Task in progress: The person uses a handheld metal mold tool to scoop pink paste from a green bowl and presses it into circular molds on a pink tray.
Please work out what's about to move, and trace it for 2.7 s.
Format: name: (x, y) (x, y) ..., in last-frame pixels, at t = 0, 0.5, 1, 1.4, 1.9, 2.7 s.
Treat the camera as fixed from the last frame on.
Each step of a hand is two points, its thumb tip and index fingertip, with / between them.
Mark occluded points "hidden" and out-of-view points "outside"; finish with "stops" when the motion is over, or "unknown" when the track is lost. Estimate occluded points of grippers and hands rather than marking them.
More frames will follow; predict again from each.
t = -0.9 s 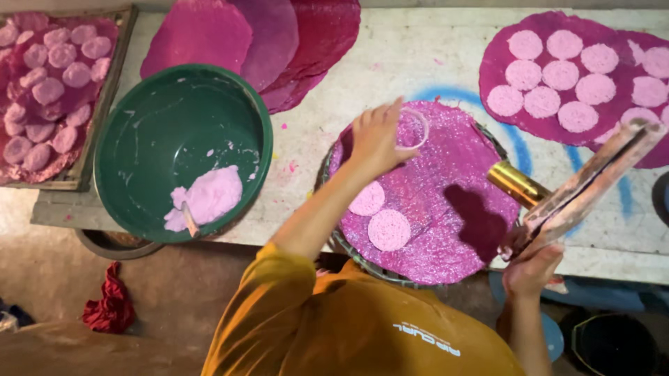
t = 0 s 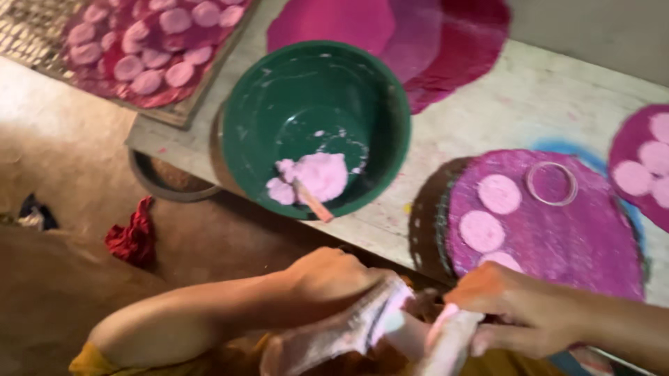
metal dough press with brass cylinder and lever: (387, 324) (279, 134) (242, 129) (258, 121) (262, 118) (276, 116)
narrow paste spatula: (311, 201) (311, 201) (322, 140) (321, 155) (355, 153) (270, 79)
left hand: (375, 296)/(383, 292) (271, 168)/(288, 157) (262, 121)/(242, 100) (274, 113)/(239, 87) (284, 122)/(250, 80) (292, 125)/(273, 100)
right hand: (476, 351)/(463, 319) (368, 115)/(352, 81) (343, 155)/(337, 154) (359, 170)/(331, 163) (391, 172)/(381, 161) (338, 129)/(323, 98)

